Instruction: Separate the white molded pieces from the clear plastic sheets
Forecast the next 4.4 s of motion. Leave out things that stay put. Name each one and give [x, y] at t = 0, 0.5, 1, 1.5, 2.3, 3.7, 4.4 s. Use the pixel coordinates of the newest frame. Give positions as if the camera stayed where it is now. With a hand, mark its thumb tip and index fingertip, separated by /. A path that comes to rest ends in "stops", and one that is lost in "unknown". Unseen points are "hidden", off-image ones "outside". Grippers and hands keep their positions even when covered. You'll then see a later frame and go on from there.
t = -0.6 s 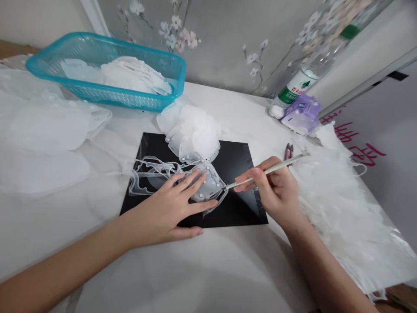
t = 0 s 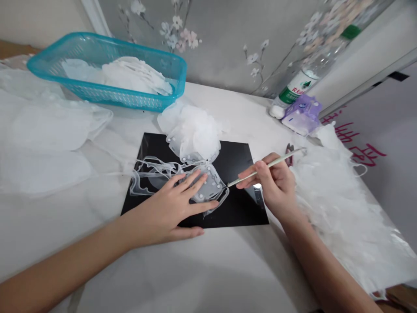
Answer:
slim craft knife: [266, 167] [268, 167] [260, 169] [259, 161] stops
white molded piece: [207, 183] [207, 183] [207, 183] [204, 182] [201, 191] [219, 180] [221, 180]
stringy clear plastic sheet remnant: [155, 175] [155, 175] [155, 175] [159, 176] [160, 179] [170, 179] [169, 178]
left hand: [204, 230]/[220, 203] [202, 230]/[220, 204] [201, 230]/[218, 204] [201, 218]/[204, 216] [207, 206]/[201, 224] [201, 216]/[193, 223] [196, 190]/[194, 211]
right hand: [260, 162]/[260, 170] [258, 164]/[259, 172] [250, 164]/[258, 156] [217, 198]/[209, 199] [218, 209]/[213, 207] [237, 180]/[232, 182] [242, 177]/[237, 180]

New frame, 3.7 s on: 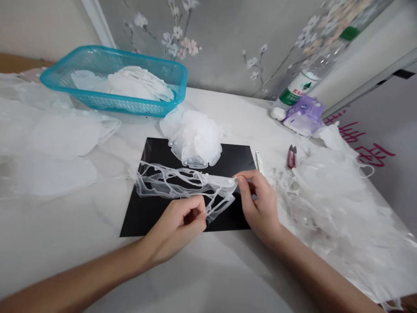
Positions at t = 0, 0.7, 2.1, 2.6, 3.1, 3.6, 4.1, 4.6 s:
white molded piece: [220, 183] [222, 183] [225, 181] [218, 216] [227, 201] [239, 187] [228, 193] [216, 204]
left hand: [203, 219]/[195, 226] [197, 193]/[196, 214] [181, 199]/[170, 205] [209, 209]/[202, 208] [193, 207]/[183, 214] [186, 209]/[170, 209] [186, 214]/[181, 213] [208, 210]/[203, 209]
right hand: [238, 183]/[233, 185] [243, 180]/[238, 183] [240, 177]/[235, 178] [216, 206]/[217, 213] [227, 188]/[229, 202] [251, 168]/[248, 183] [237, 174]/[241, 190] [222, 203]/[206, 199]

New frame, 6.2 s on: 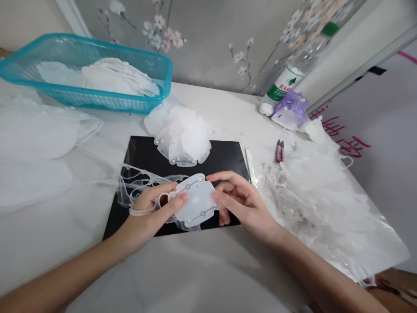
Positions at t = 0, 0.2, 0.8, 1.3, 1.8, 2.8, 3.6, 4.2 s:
white molded piece: [195, 201] [195, 201] [189, 224] [190, 226] [191, 230] [191, 229] [190, 224] [193, 224]
left hand: [187, 194]/[190, 202] [187, 195]/[185, 206] [189, 198]/[184, 212] [188, 199]/[180, 215] [188, 197]/[175, 215] [193, 201]/[187, 213] [189, 195]/[183, 211] [187, 195]/[192, 202]
right hand: [216, 194]/[209, 182] [215, 194]/[208, 184] [206, 210]/[198, 205] [206, 215]/[195, 207] [208, 215]/[196, 205] [206, 214]/[195, 208] [205, 212]/[196, 207] [208, 206]/[201, 204]

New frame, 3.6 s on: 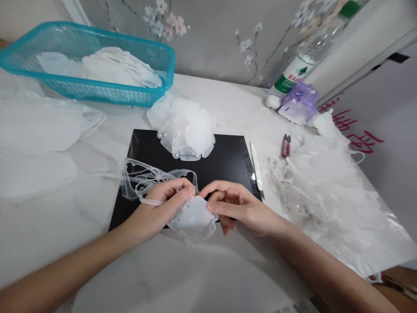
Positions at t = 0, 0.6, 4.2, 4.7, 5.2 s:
white molded piece: hidden hidden [44, 190] [29, 196] [21, 231]
left hand: [193, 189]/[187, 205] [191, 188]/[196, 196] [55, 198]/[55, 170] [4, 211]/[26, 209] outside

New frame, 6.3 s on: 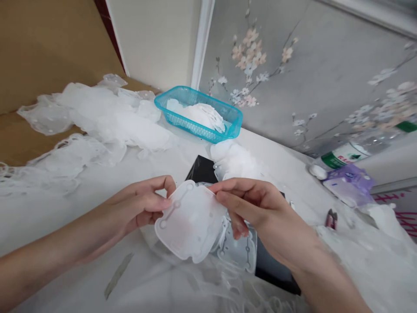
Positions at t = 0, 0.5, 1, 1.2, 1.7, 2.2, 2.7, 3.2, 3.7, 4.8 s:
white molded piece: [190, 221] [192, 220] [199, 214] [202, 199] hidden hidden hidden hidden hidden hidden
stack of white molded pieces: [236, 162] [236, 162] [236, 162] [236, 162] [236, 162] [237, 157] [236, 156] [250, 159] [274, 153] [250, 145]
white molded piece: hidden hidden hidden hidden hidden hidden hidden hidden [257, 125] [252, 114]
right hand: [217, 193]/[206, 196] [220, 194]/[209, 195] [223, 190]/[212, 191] [234, 180]/[221, 182] [241, 186]/[254, 150] [233, 174]/[252, 149] [233, 163]/[260, 146] [238, 168]/[253, 146] [266, 153]/[262, 151] [257, 118]/[256, 119]

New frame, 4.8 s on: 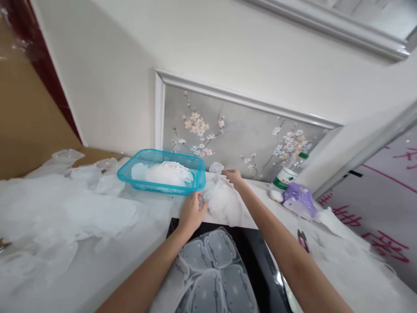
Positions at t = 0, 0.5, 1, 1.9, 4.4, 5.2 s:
slim craft knife: hidden hidden hidden [295, 270] [281, 293] [317, 303]
stack of white molded pieces: [222, 199] [225, 199] [227, 202] [234, 199] stops
clear sheet of molded pieces: [210, 271] [210, 271] [210, 271] [221, 272] [216, 292] [231, 292]
left hand: [204, 202]/[203, 198] [212, 205]/[207, 199] [222, 218]/[217, 196] [235, 270]/[232, 237] outside [243, 272]/[245, 239]
right hand: [221, 169]/[222, 169] [225, 167]/[224, 168] [245, 223]/[252, 219] [303, 271]/[312, 287] [288, 287]/[277, 291] outside

